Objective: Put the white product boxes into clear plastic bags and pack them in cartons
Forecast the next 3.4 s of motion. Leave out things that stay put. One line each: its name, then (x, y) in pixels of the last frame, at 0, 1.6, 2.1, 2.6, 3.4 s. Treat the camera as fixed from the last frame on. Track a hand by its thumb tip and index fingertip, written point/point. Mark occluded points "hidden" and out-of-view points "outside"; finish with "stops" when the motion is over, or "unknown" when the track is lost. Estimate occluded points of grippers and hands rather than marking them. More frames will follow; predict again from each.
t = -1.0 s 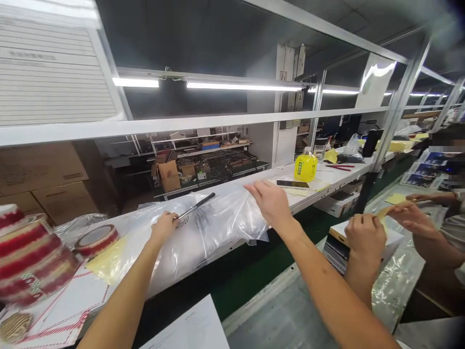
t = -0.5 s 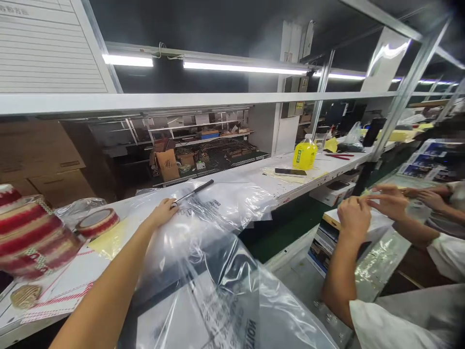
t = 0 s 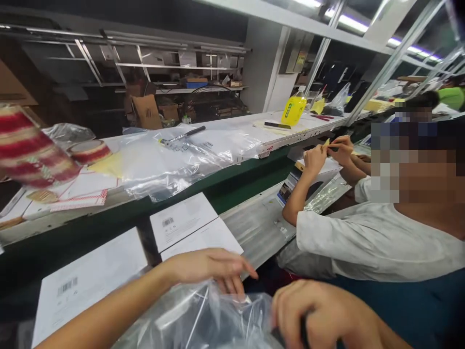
white product box: (203, 242) (203, 242) (203, 242) (203, 242) (202, 263)
clear plastic bag: (203, 320) outside outside outside (209, 293)
left hand: (248, 284)/(261, 289) (237, 315)/(231, 321) outside outside (163, 275)/(161, 277)
right hand: outside (311, 318)/(299, 326) (276, 313)/(273, 324) (314, 270)/(284, 275) (222, 219)/(218, 217)

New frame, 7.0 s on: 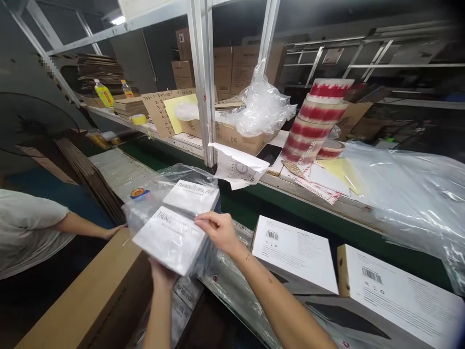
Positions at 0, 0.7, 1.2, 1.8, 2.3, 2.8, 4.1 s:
white product box: (171, 240) (196, 202) stops
clear plastic bag: (166, 233) (195, 203) stops
right hand: (192, 223)/(192, 225) (256, 264)/(252, 244) outside outside outside outside unknown

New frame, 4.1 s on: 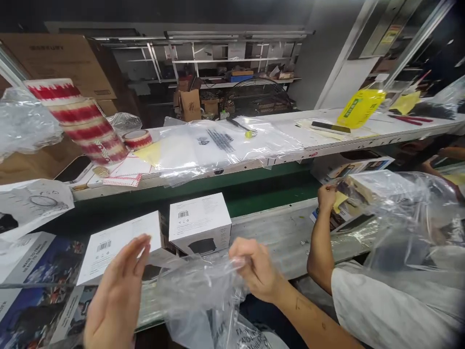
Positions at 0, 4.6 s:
white product box: (122, 252) outside
clear plastic bag: (207, 301) outside
left hand: (170, 284)/(163, 246) outside
right hand: (236, 262)/(233, 263) (85, 319)/(88, 256)

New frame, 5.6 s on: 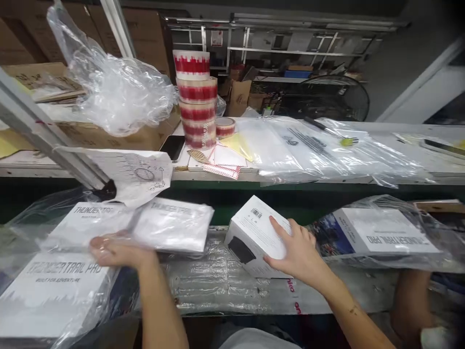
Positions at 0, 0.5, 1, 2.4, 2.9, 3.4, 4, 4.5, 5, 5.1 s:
white product box: (160, 249) (163, 228) stops
white product box: (260, 238) (271, 248) (269, 241) stops
clear plastic bag: (168, 266) (172, 244) stops
clear plastic bag: hidden hidden (322, 136) hidden (297, 237) outside hidden hidden hidden hidden
right hand: (265, 251)/(270, 216) (302, 275)/(278, 228) (353, 131)/(352, 125) (358, 132)/(358, 130) (372, 205)/(363, 188) (384, 320)/(356, 313) outside unknown

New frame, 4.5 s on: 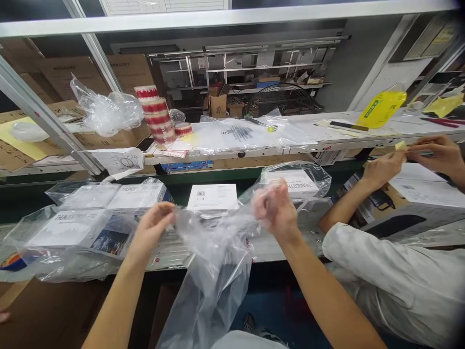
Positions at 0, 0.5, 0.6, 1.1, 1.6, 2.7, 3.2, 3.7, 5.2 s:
white product box: (212, 201) (212, 201) (212, 201) (212, 201) (212, 201) hidden hidden (195, 213) (124, 240)
clear plastic bag: (212, 271) (231, 285) (226, 280) (218, 222) (210, 222) hidden hidden (182, 192) (106, 222)
left hand: (162, 214)/(160, 212) (182, 258)/(189, 264) (169, 274)/(178, 276) (173, 203)/(198, 204) (187, 216)/(189, 225) unknown
right hand: (272, 188)/(257, 204) (265, 232)/(266, 227) (264, 227)/(270, 224) (264, 186)/(258, 186) (250, 205)/(248, 208) unknown

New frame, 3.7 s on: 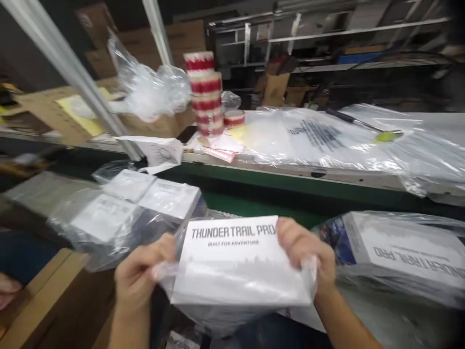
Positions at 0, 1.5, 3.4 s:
white product box: (236, 264) (138, 241) (154, 245)
clear plastic bag: (236, 279) (132, 247) (156, 250)
left hand: (164, 256)/(163, 258) (99, 247)/(90, 244) unknown
right hand: (300, 245)/(286, 259) (185, 219)/(182, 228) (146, 217)/(151, 190)

